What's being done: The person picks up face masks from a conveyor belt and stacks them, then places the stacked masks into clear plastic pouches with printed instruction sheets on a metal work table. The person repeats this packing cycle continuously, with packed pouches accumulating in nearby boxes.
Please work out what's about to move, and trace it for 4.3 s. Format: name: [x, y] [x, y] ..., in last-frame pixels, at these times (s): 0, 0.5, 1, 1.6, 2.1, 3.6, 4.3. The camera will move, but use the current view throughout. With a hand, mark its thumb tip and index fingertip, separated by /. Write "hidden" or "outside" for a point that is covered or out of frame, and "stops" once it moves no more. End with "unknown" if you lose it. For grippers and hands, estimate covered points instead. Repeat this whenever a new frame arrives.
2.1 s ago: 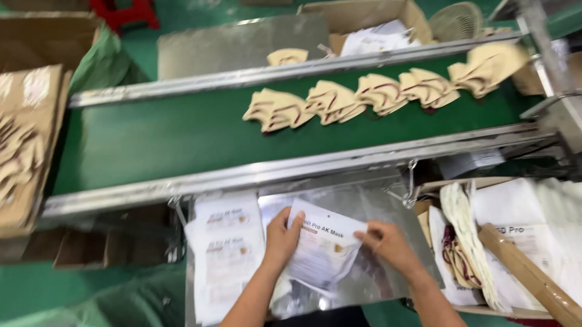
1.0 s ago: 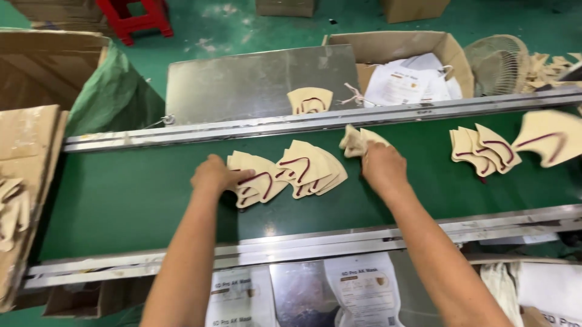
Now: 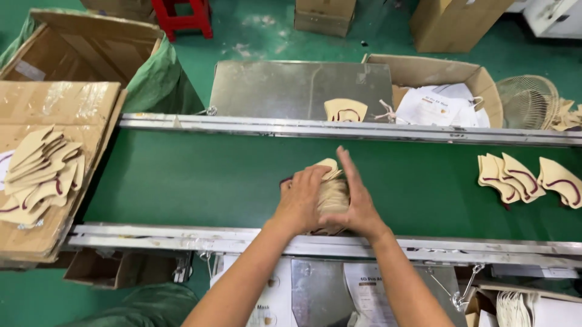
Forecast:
stack of beige face masks: [330, 195] [402, 171] [350, 204] [331, 214] [329, 296] outside outside
printed plastic mask pouch: [268, 314] [268, 314] [268, 314] [268, 314] outside outside outside
left hand: [334, 217]/[328, 164] [314, 175]/[299, 148] [347, 224]/[334, 163] [322, 221]/[322, 185] [244, 323]/[243, 315] outside outside
right hand: [317, 221]/[336, 154] [374, 175]/[366, 166] [344, 200]/[353, 185] [334, 219]/[336, 191] [337, 289]/[342, 258] outside/[288, 317] outside

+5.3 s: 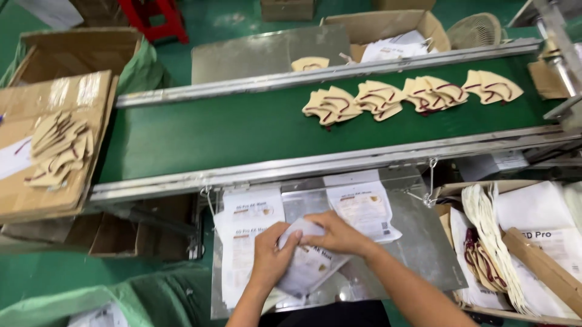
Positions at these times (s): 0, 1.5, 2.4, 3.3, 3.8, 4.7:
printed plastic mask pouch: [309, 259] [330, 224] stops
stack of beige face masks: [355, 103] [355, 103] [332, 106] [311, 110] [309, 129] [313, 120]
left hand: [300, 233]/[296, 234] [271, 114]/[263, 111] [286, 114]/[266, 113] [290, 112]/[279, 115] [296, 123]/[293, 114] [314, 134]/[306, 98]
right hand: [301, 243]/[300, 234] [393, 211]/[404, 201] [428, 99]/[441, 76] [334, 102]/[337, 89] [337, 124]/[339, 118] [307, 136]/[309, 98]

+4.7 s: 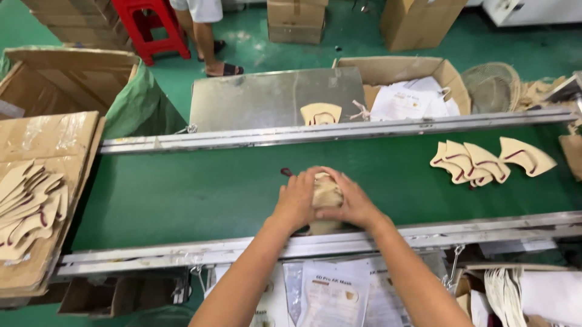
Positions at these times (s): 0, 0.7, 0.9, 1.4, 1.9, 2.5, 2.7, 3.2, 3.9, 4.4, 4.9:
stack of beige face masks: [326, 195] [301, 206] [349, 188] [359, 199] [324, 205] [340, 249] [331, 281] outside outside outside outside
printed plastic mask pouch: [259, 324] [259, 324] [259, 324] [259, 324] [259, 324] [259, 324] outside outside outside outside outside
left hand: [326, 212]/[319, 170] [304, 212]/[300, 167] [304, 205]/[275, 161] [267, 194]/[257, 181] [324, 226]/[318, 181] [237, 302]/[234, 293] outside/[239, 325] outside outside outside outside
right hand: [318, 217]/[322, 169] [297, 208]/[299, 190] [328, 187]/[329, 177] [336, 179]/[334, 172] [319, 222]/[321, 183] [345, 245]/[343, 220] [337, 277]/[339, 247] outside/[307, 307] outside/[331, 304] outside outside

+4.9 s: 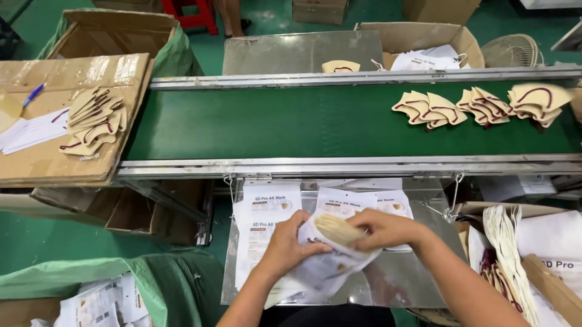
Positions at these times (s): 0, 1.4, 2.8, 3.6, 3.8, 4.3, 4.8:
printed plastic mask pouch: [327, 262] [321, 251] [367, 210] stops
bunch of beige face masks: [496, 277] [496, 277] [507, 273] [467, 238] [481, 249] [501, 269] [500, 263]
left hand: [330, 249]/[315, 225] [308, 218]/[305, 223] [303, 216]/[290, 202] [420, 255]/[432, 231] [429, 257]/[441, 236] [391, 254]/[393, 237] [382, 251]/[383, 235]
right hand: [355, 256]/[348, 248] [373, 275]/[372, 275] [497, 279]/[543, 276] [501, 237]/[488, 227] [513, 247]/[500, 239] [530, 290]/[554, 292] [506, 281]/[508, 268]

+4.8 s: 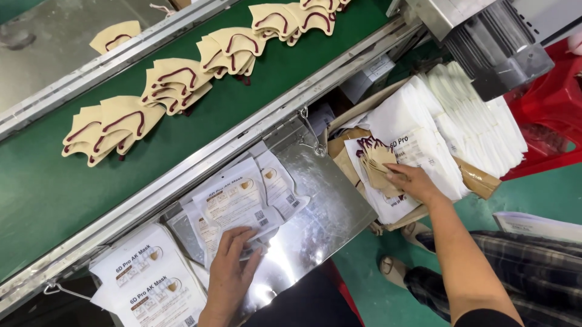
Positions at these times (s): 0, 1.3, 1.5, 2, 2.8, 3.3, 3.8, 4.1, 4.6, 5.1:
stack of beige face masks: hidden [213, 218] [208, 223] [185, 212] [87, 151] [99, 157] [84, 169] [79, 160] [80, 153] [86, 151]
left hand: [263, 252]/[257, 233] [187, 213]/[208, 197] [184, 219]/[208, 203] [145, 224]/[157, 205] [29, 130]/[8, 140] [91, 155]/[80, 155] [64, 157]/[85, 165] [92, 186]/[42, 145] [85, 174]/[22, 132] [105, 167]/[75, 144]
right hand: [388, 179]/[386, 165] [195, 267]/[175, 191] [196, 257]/[177, 203] [229, 285]/[225, 268] [181, 98]/[180, 77] [124, 116]/[120, 106] [85, 201]/[74, 154] [99, 171]/[61, 106] [93, 166]/[82, 137] [72, 176]/[51, 135]

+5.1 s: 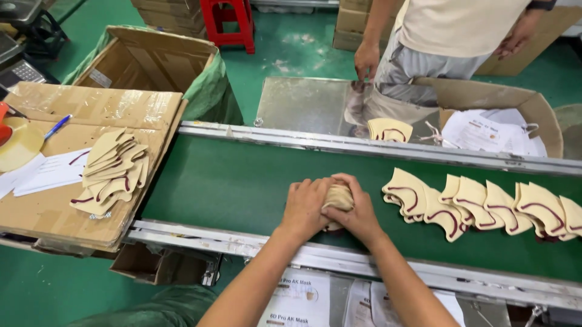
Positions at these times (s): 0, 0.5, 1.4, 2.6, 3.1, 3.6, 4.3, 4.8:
stack of beige face masks: [337, 200] [324, 214] [291, 216] [333, 289] outside outside [323, 301] outside
left hand: [334, 216]/[330, 187] [321, 234]/[315, 194] [291, 232]/[279, 178] [284, 324]/[283, 316] outside outside outside outside
right hand: [321, 213]/[331, 177] [319, 230]/[324, 202] [275, 209]/[278, 186] [342, 285]/[343, 254] outside/[337, 319] outside/[371, 319] [317, 324]/[317, 294] outside/[340, 305]

